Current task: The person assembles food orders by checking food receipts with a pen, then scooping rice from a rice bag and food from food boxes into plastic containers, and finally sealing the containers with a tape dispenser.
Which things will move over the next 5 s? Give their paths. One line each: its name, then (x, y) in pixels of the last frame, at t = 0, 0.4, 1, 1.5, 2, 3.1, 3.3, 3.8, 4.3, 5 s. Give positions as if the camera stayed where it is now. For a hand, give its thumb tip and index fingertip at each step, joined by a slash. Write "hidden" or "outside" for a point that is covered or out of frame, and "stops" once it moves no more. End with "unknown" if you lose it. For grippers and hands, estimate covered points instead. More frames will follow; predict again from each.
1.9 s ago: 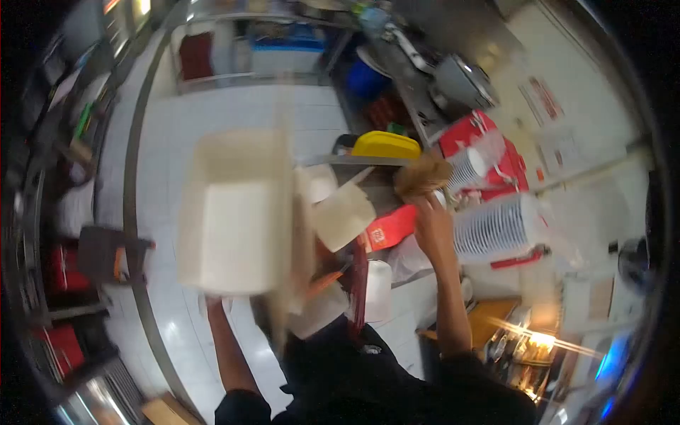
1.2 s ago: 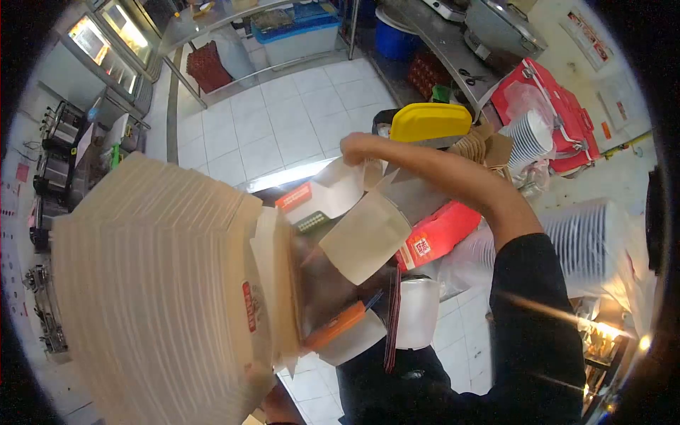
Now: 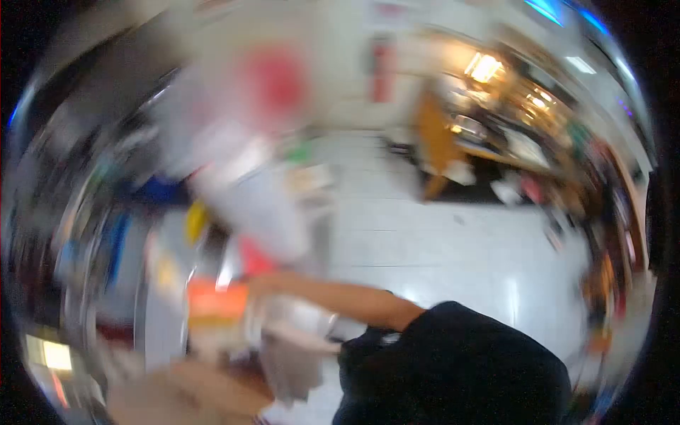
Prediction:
white, orange and green takeaway box: (228, 308) (496, 218) (549, 180) (544, 138) (530, 137) stops
paper order receipt: hidden hidden (542, 205) (553, 167) (539, 154) hidden hidden (558, 167) (560, 173) (563, 164)
left hand: (268, 344)/(273, 346) (415, 237)/(412, 245) (449, 226)/(445, 232) (512, 150)/(508, 152) (536, 171)/(534, 176) (542, 114)/(538, 112) (544, 98)/(541, 95) (511, 82)/(510, 80) (511, 81)/(510, 78) (515, 79)/(514, 75)
right hand: (227, 299)/(224, 302) (486, 229)/(480, 233) (544, 194)/(541, 197) (551, 154)/(551, 156) (535, 145)/(535, 148) (542, 162)/(538, 156) (542, 162)/(538, 155) (556, 162)/(554, 157) (564, 169)/(561, 172) (566, 165)/(564, 161)

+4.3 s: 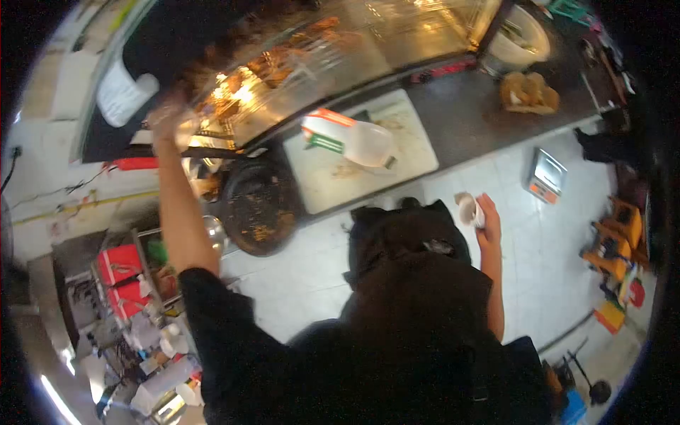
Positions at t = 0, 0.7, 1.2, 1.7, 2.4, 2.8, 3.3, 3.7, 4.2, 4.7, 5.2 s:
paper order receipt: (469, 209) (461, 212) (496, 185) (508, 183) (481, 187) (486, 205) (483, 211) (481, 216) (485, 220) stops
left hand: (175, 99)/(174, 89) (161, 111)/(152, 105) (243, 157)/(229, 152) (367, 137)/(360, 135) (185, 90)/(176, 92) (204, 71)/(193, 65) (194, 83)/(180, 74) (190, 92)/(177, 79) (217, 86)/(207, 72) (384, 137)/(385, 128) (375, 143)/(372, 135)
right hand: (482, 198)/(480, 193) (471, 215)/(475, 192) (501, 202)/(508, 156) (515, 197)/(526, 154) (495, 192)/(501, 148) (500, 206)/(507, 170) (498, 215)/(501, 175) (495, 223)/(493, 187) (496, 225)/(494, 193) (501, 230)/(498, 199) (500, 229)/(498, 200)

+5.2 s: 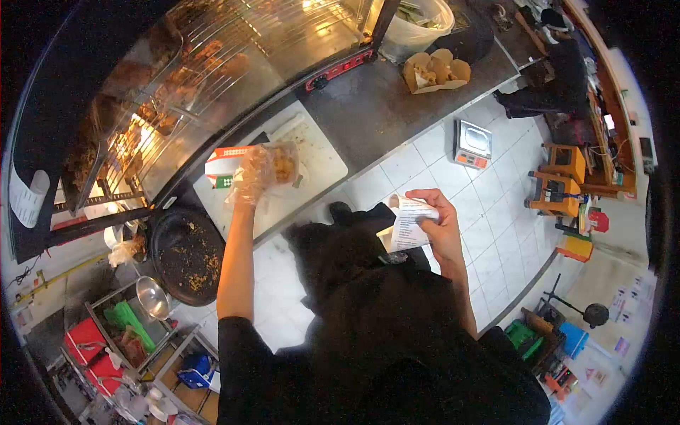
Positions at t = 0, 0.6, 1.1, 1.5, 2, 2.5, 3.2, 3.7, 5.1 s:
paper order receipt: (409, 223) (419, 218) (420, 212) (418, 206) (420, 204) (422, 212) (411, 235) (411, 222) (383, 171)
left hand: (275, 167)/(272, 159) (290, 168)/(288, 157) (255, 159)/(252, 158) (248, 151)/(251, 147) (291, 160)/(284, 153) (258, 154)/(256, 146) (277, 170)/(274, 169) (246, 163)/(242, 153) (121, 227)/(114, 230)
right hand: (423, 227)/(413, 198) (434, 220)/(424, 191) (437, 211)/(429, 184) (437, 206)/(427, 177) (437, 203)/(427, 175) (438, 208)/(432, 181) (424, 234)/(423, 205) (423, 220)/(418, 191) (386, 163)/(374, 148)

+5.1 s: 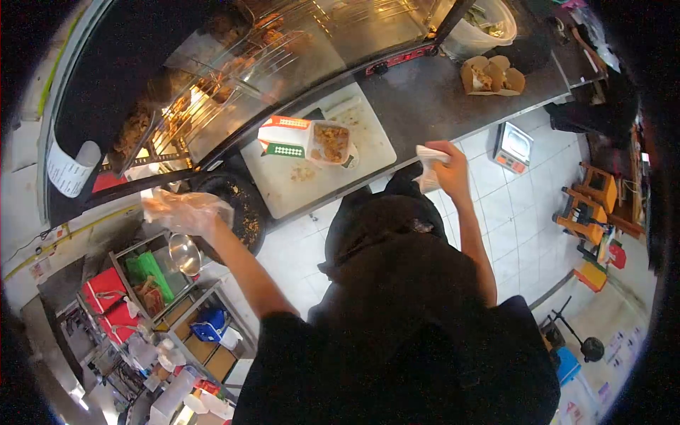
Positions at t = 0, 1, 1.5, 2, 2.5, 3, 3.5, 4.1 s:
white, orange and green takeaway box: (305, 140) (430, 85) stops
paper order receipt: (430, 167) (508, 142) (375, 114) (378, 94) stops
left hand: (169, 191)/(161, 193) (429, 106)/(405, 107) (389, 185)/(375, 160) (356, 200)/(361, 175) (333, 225)/(325, 195) (296, 245)/(296, 223) (262, 212)/(257, 203) (384, 88)/(364, 91)
right hand: (437, 164)/(428, 148) (522, 137)/(513, 115) (395, 114)/(382, 96) (351, 157)/(351, 155) (335, 159)/(337, 157) (316, 163)/(316, 161) (356, 122)/(360, 120) (482, 137)/(482, 133)

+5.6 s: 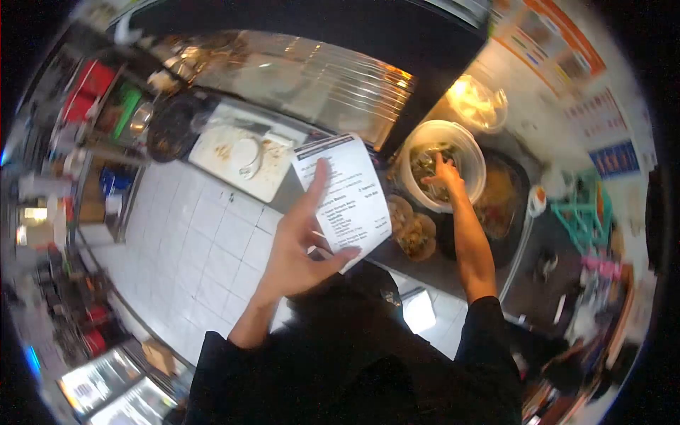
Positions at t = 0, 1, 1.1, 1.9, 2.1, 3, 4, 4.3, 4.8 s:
paper order receipt: (344, 200) (439, 229) (431, 226) (316, 220) (311, 215) (308, 212) (468, 285) (482, 267) (469, 247)
black mesh food cover: (492, 202) (492, 202) (492, 202) (492, 202) (492, 202) (492, 202) (509, 198) (547, 184) (547, 168)
clear seaweed packet: hidden hidden hidden (440, 154) (445, 155) hidden (391, 215) stops
left hand: (350, 246)/(316, 163) (445, 271)/(398, 192) (441, 272)/(387, 190) (313, 246)/(271, 180) (303, 244)/(266, 179) (286, 232)/(272, 174) (475, 304)/(454, 263) (483, 284)/(474, 246) (473, 248)/(465, 215)
right hand: (428, 181)/(440, 155) (429, 176)/(428, 162) (431, 171)/(428, 159) (444, 159)/(444, 159) (451, 157)/(448, 160) (393, 207)/(399, 200) (522, 249)/(511, 244) (585, 191)/(578, 185) (495, 223)/(494, 226)

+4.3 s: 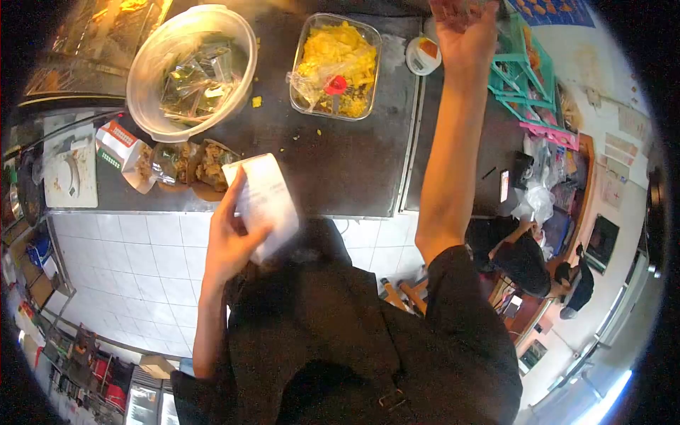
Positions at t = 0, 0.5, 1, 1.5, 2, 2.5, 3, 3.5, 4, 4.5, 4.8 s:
paper order receipt: (263, 204) (296, 152) (324, 135) (329, 132) (333, 141) (337, 137) (334, 136) (301, 217) (232, 216) (236, 213) (240, 211)
black mesh food cover: (382, 8) outside stops
red serving spoon: (337, 88) (337, 90) (316, 87) (314, 100) (361, 77) (331, 95) (331, 98) (343, 93) (204, 177) (212, 175) (205, 179)
left hand: (275, 232)/(246, 170) (303, 151)/(281, 109) (329, 132)/(288, 106) (332, 131)/(287, 106) (333, 142)/(295, 113) (339, 139)/(303, 111) (334, 137)/(304, 112) (297, 220)/(289, 199) (236, 219)/(200, 201) (239, 216)/(204, 199) (244, 215)/(208, 196)
right hand: (491, 12)/(469, 0) (340, 102)/(345, 106) (326, 105)/(327, 102) (340, 114)/(329, 111) (376, 83)/(374, 87) (345, 109)/(346, 107) (352, 103)/(347, 101) (371, 102)/(373, 108) (229, 190)/(219, 184) (232, 182)/(228, 176) (233, 191)/(220, 184)

